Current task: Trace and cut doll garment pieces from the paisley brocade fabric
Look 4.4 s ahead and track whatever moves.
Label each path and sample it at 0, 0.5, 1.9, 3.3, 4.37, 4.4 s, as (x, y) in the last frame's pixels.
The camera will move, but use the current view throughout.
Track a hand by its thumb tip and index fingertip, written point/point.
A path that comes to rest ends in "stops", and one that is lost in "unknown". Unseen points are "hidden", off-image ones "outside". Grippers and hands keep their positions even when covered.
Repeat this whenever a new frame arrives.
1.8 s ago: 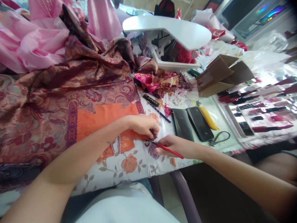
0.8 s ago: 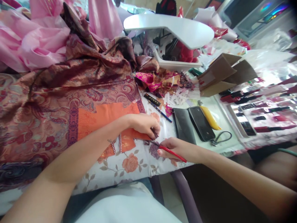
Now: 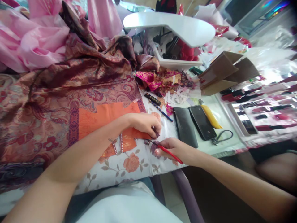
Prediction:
red-handled scissors: (161, 147) (159, 147) (158, 147) (156, 146) stops
right hand: (153, 153)/(163, 158) (150, 152)/(164, 156) (149, 151)/(162, 157) (146, 152)/(162, 154) stops

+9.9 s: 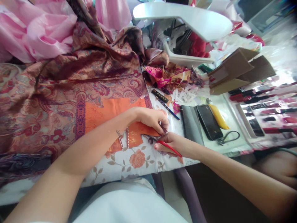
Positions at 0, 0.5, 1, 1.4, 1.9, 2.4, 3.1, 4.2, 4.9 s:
red-handled scissors: (161, 142) (161, 142) (160, 142) (161, 142) (161, 142) (188, 146) (166, 150) (163, 147) (167, 143)
orange paisley brocade fabric: (89, 95) (88, 95) (88, 95) (89, 95) (89, 94) (90, 90) (88, 94) (96, 94) (97, 94)
left hand: (163, 135)/(162, 135) (163, 134)/(162, 135) (163, 134)/(162, 135) (163, 135)/(162, 136) (163, 134)/(163, 135) (163, 134)/(163, 134) (127, 132)/(125, 125) (143, 131)/(141, 125) (142, 132)/(143, 127)
right hand: (152, 148)/(168, 151) (151, 148)/(168, 152) (151, 148)/(168, 151) (151, 149)/(168, 152) (153, 149)/(170, 154) (174, 148)/(183, 152) (152, 148)/(154, 148) (151, 144)/(155, 147) (154, 141)/(157, 142)

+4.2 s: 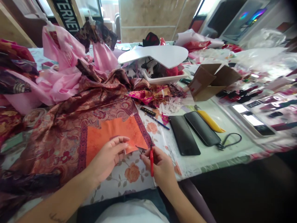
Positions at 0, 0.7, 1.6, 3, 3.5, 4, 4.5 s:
right hand: (140, 155)/(145, 158) (142, 152)/(146, 153) (144, 157)/(150, 166) (142, 156)/(153, 171) (140, 158)/(154, 169) (140, 159)/(155, 168) (141, 155)/(155, 166)

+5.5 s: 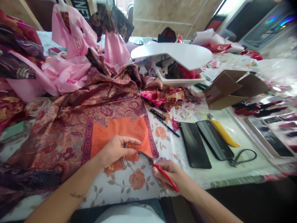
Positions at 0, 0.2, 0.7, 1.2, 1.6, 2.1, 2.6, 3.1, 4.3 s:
red-handled scissors: (157, 167) (157, 166) (157, 167) (156, 166) (156, 170) (148, 173) (146, 175) stops
left hand: (139, 153)/(140, 144) (139, 152)/(140, 144) (139, 152)/(140, 144) (139, 152)/(140, 143) (140, 145)/(140, 134) (140, 148)/(140, 135) (141, 150)/(140, 136) stops
right hand: (151, 167)/(164, 180) (151, 168)/(165, 181) (152, 167)/(164, 180) (151, 169)/(163, 179) (152, 167)/(154, 183) (141, 169)/(141, 185) (138, 171)/(137, 186) stops

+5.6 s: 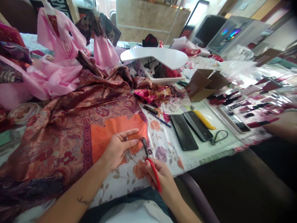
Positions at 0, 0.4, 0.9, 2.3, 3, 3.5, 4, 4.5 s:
red-handled scissors: (150, 162) (150, 162) (150, 162) (159, 158) (156, 150) stops
right hand: (145, 158)/(146, 175) (142, 159)/(142, 174) (143, 160)/(146, 176) (156, 158)/(161, 172) (151, 150)/(160, 165) (149, 153)/(159, 163) (150, 150)/(160, 160) (151, 154)/(163, 159)

